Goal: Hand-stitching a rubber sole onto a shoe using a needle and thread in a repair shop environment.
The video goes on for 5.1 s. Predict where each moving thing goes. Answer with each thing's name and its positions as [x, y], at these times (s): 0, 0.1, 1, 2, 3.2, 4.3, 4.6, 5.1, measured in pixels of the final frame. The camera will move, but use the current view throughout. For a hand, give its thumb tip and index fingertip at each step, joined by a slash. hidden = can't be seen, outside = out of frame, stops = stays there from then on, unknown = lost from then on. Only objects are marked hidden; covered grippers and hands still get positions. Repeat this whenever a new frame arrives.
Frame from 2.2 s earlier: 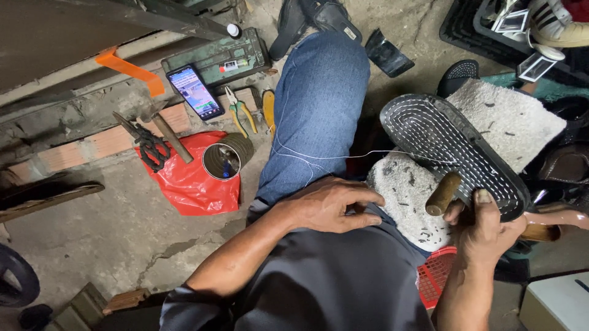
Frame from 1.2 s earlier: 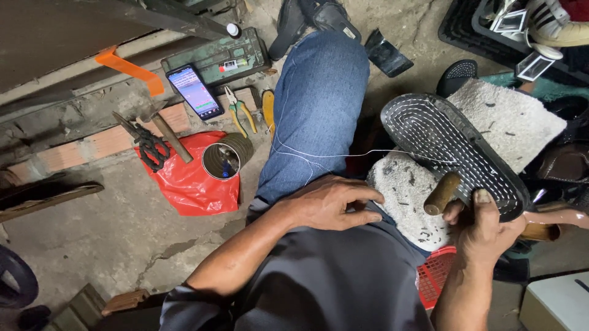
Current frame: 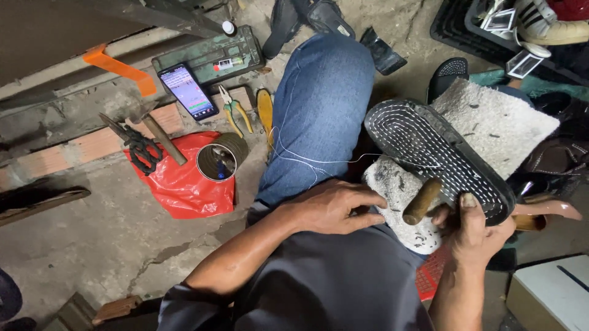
black rubber sandal with stitched sole: [439, 156] [438, 154] [423, 146] [374, 151] [383, 151] [367, 147] [377, 151] [405, 153]
wooden-handled stitching awl: [421, 201] [417, 199] [376, 175] hidden hidden [297, 158] [339, 174] [359, 181]
white thread: [336, 162] [336, 162] [336, 162] [336, 162] [336, 162] [303, 163] [290, 152] [378, 161]
left hand: [376, 222]/[381, 208] [376, 223]/[383, 209] [377, 218]/[384, 207] [350, 156]/[347, 155] [355, 161]/[353, 156] [310, 184]/[263, 174] [362, 197]/[333, 173] [365, 186]/[338, 168]
right hand: [472, 196]/[467, 196] [469, 195]/[463, 194] [434, 189]/[443, 186] [393, 165]/[399, 137] [403, 187]/[406, 146] [403, 180]/[393, 162] [460, 221]/[451, 222] [427, 198]/[446, 161]

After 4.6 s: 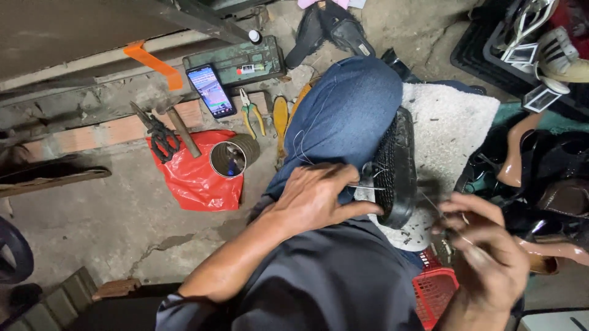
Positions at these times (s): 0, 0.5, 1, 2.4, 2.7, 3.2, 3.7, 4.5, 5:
black rubber sandal with stitched sole: [394, 168] [419, 173] stops
wooden-handled stitching awl: [354, 186] [372, 194] [390, 203] [394, 189] [391, 197] [401, 181] [397, 187] [396, 191] [288, 198]
white thread: [308, 158] [394, 178] [324, 169] [311, 169] [312, 167] [318, 170] [323, 172] [314, 170] [352, 164]
left hand: [374, 210]/[349, 184] [377, 200]/[353, 179] [393, 199]/[392, 195] [386, 180]/[392, 161] [392, 189]/[392, 185] [396, 177]/[406, 173] [393, 179]/[399, 183] [396, 191]/[396, 185] [304, 207]/[312, 198]
right hand: [465, 245]/[456, 244] [436, 218]/[458, 186] [438, 220]/[444, 185] [452, 216]/[452, 186] [453, 215]/[450, 185] [451, 219]/[448, 186] [454, 218]/[446, 185] [453, 217]/[445, 183] [454, 219]/[454, 186]

